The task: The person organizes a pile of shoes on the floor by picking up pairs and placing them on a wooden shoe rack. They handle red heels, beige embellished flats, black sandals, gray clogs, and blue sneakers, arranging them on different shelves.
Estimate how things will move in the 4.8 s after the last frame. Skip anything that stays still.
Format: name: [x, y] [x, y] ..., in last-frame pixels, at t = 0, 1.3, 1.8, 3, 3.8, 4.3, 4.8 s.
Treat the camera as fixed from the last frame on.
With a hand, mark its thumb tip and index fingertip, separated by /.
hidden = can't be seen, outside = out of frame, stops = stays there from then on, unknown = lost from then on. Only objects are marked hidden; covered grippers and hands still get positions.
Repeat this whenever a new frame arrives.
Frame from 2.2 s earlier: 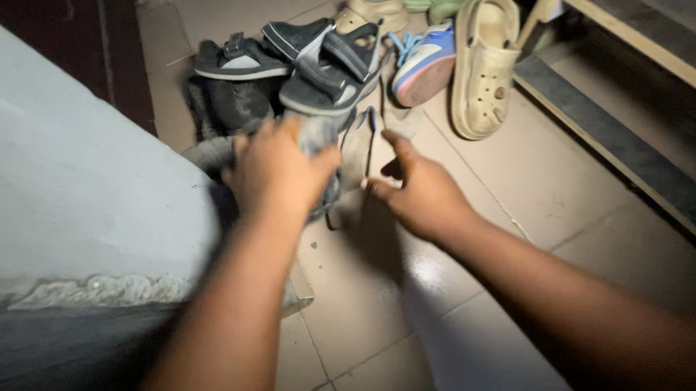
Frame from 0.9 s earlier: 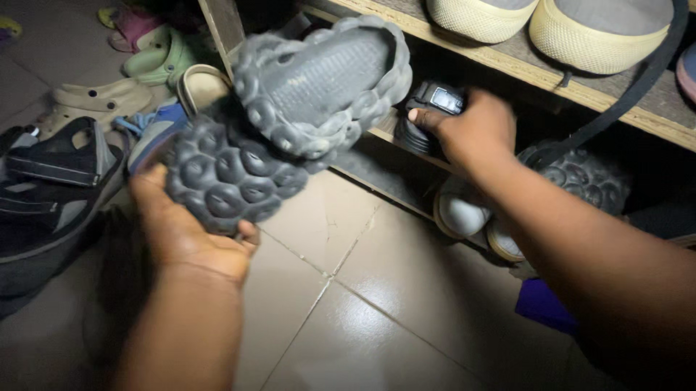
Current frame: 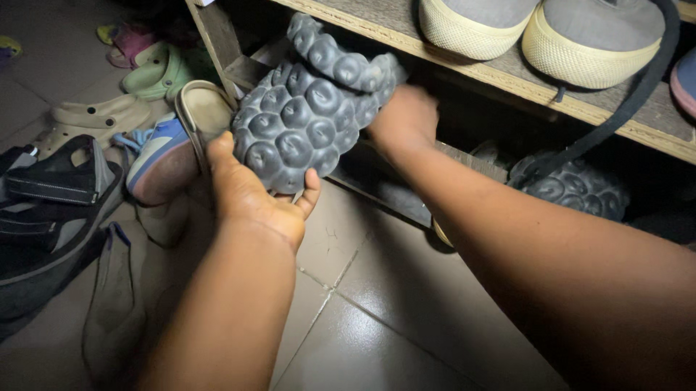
gray bubble clog: [304, 114] [446, 163] [384, 180] [531, 208] [546, 224] [544, 228] [556, 227]
gray bubble clog: [572, 190] [538, 216] [492, 194] [492, 194] [472, 154] [471, 168] [483, 178]
left hand: [221, 131]/[260, 129] [377, 156]/[395, 161] [312, 196]/[343, 190] [512, 203]/[475, 197] [486, 186]/[478, 141] [472, 189]/[474, 141] [483, 196]/[497, 150]
right hand: [361, 106]/[390, 101] [570, 175]/[578, 183] [504, 115]/[482, 125] [559, 183]/[579, 193] [575, 181]/[597, 202] [568, 189]/[571, 205] [568, 183]/[575, 184]

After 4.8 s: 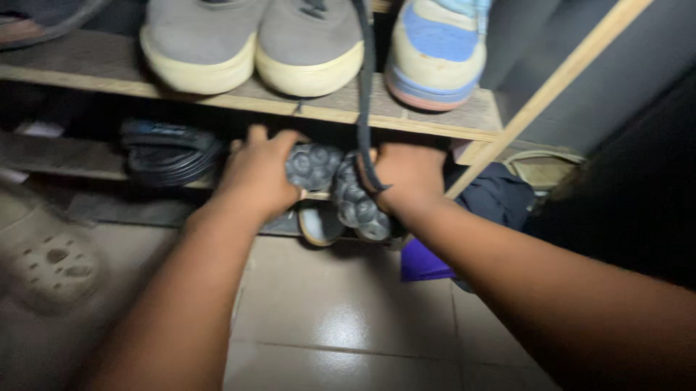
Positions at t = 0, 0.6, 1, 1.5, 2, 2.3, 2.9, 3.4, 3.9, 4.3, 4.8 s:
gray bubble clog: [360, 199] [373, 196] [365, 193] [219, 229] [203, 286] [199, 289] [184, 307] [197, 383] [113, 359] [156, 386] outside
gray bubble clog: [312, 166] [312, 171] [299, 205] [155, 320] [161, 302] [164, 298] [122, 320] [92, 267] [173, 255] [202, 254] [190, 254]
left hand: [300, 192]/[298, 143] [331, 133]/[297, 127] [308, 151]/[275, 137] [117, 307]/[114, 316] [129, 321]/[159, 309] [134, 308]/[164, 293] [123, 319]/[102, 332] [22, 298]/[62, 266] [155, 246]/[187, 239] [137, 340]/[104, 319] outside/[126, 344]
right hand: [362, 152]/[376, 147] [371, 155]/[386, 157] [360, 149]/[385, 153] [235, 187]/[242, 143] [210, 256]/[209, 258] [199, 262]/[207, 258] [173, 302]/[206, 254] [191, 323]/[191, 310] [194, 286]/[212, 261] [237, 265]/[241, 246] [209, 312]/[201, 292]

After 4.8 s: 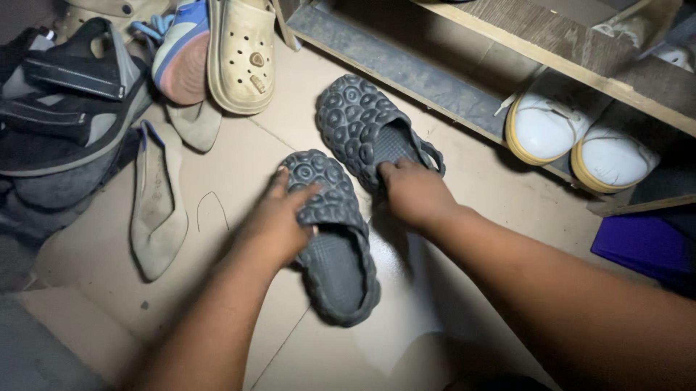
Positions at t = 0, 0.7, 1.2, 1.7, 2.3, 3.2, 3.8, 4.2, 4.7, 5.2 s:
gray bubble clog: [329, 237] [327, 132] [327, 132] [329, 153] [298, 236] [651, 101] [644, 74] [650, 48] [644, 31] [621, 44]
gray bubble clog: [375, 136] [290, 185] [314, 232] [328, 229] [399, 229] [640, 207] [629, 172] [621, 153] [625, 139] [619, 131]
left hand: [319, 239]/[315, 182] [143, 161]/[196, 154] [302, 214]/[285, 180] [268, 222]/[263, 196] [314, 147]/[321, 140] [623, 172]/[689, 72] [625, 111]/[616, 24] [663, 55]/[595, 23] [643, 49]/outside [635, 53]/[578, 23]
right hand: [385, 196]/[383, 174] [397, 252]/[375, 225] [346, 267]/[344, 240] [293, 187]/[339, 157] [352, 218]/[331, 180] [664, 115]/[684, 77] [681, 84]/outside [687, 57]/outside [694, 54]/outside [661, 65]/[692, 120]

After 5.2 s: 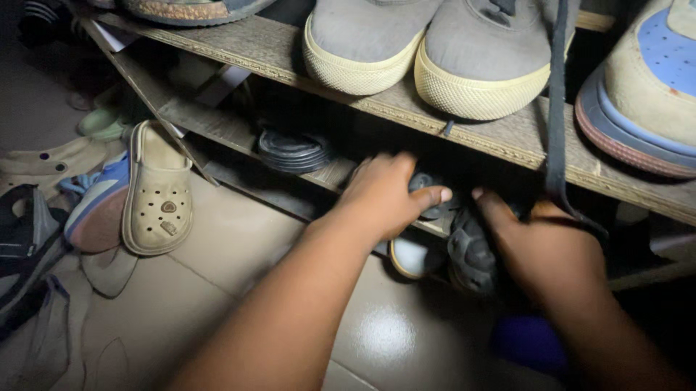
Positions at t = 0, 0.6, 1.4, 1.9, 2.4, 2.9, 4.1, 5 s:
gray bubble clog: [428, 195] [445, 184] hidden hidden hidden hidden [366, 139] [366, 139]
gray bubble clog: [474, 248] [501, 245] hidden hidden hidden hidden hidden hidden
black strap sandal: outside outside outside outside outside outside [261, 228] [337, 200]
black strap sandal: [24, 239] [24, 239] [24, 239] [24, 228] [46, 224] [44, 215] [334, 227] [395, 202]
left hand: [450, 195]/[411, 171] [456, 187]/[424, 166] outside outside outside outside [133, 350]/[134, 336] [251, 293]/[234, 245]
right hand: [480, 197]/[529, 231] [520, 195]/[549, 232] outside outside outside outside [326, 319]/[307, 287] [357, 264]/[359, 255]

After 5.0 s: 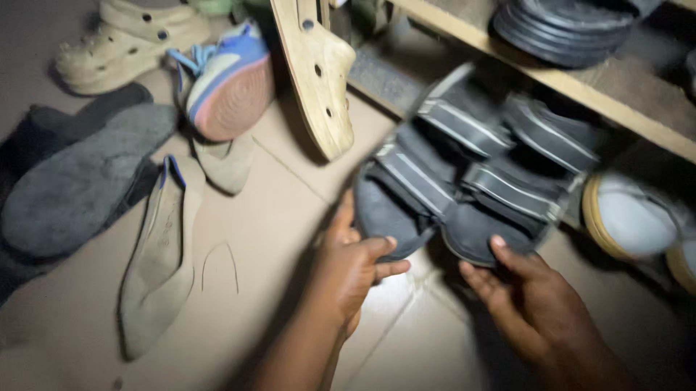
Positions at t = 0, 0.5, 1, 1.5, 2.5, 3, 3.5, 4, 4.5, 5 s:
black strap sandal: [426, 168] [463, 120] [478, 102] [483, 96] [495, 95] [523, 92] [518, 92] [517, 84] [525, 71] [525, 71]
black strap sandal: [520, 185] [541, 159] [540, 155] [550, 147] [523, 145] [541, 143] [526, 156] [526, 161] [525, 159] [529, 212]
blue and cream sneaker: [228, 85] [228, 85] [228, 85] [228, 85] [228, 85] [228, 85] [228, 85] [228, 85] [228, 85] [229, 101]
left hand: [391, 243]/[361, 183] [438, 153]/[418, 117] [455, 121]/[433, 86] [472, 143]/[458, 116] [473, 127]/[475, 111] [465, 146]/[494, 114] [490, 121]/[494, 117] [473, 133]/[505, 120] [328, 127]/[340, 109] [228, 145]/[201, 115]
right hand: [501, 242]/[493, 233] [535, 179]/[532, 177] [530, 179]/[525, 190] [538, 165]/[527, 189] [515, 145]/[554, 140] [509, 176]/[566, 121] [499, 185]/[555, 129] [499, 182]/[547, 170] [497, 177]/[551, 165] [398, 168]/[455, 99]

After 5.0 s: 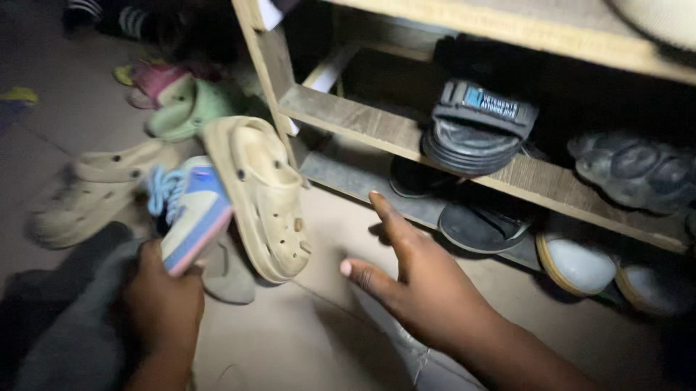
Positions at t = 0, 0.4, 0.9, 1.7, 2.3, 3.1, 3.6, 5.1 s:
blue and cream sneaker: [194, 214] [97, 279] hidden hidden hidden hidden hidden hidden
left hand: [200, 263]/[169, 245] outside unknown
right hand: [341, 269]/[375, 189] [310, 184]/[279, 210] unknown

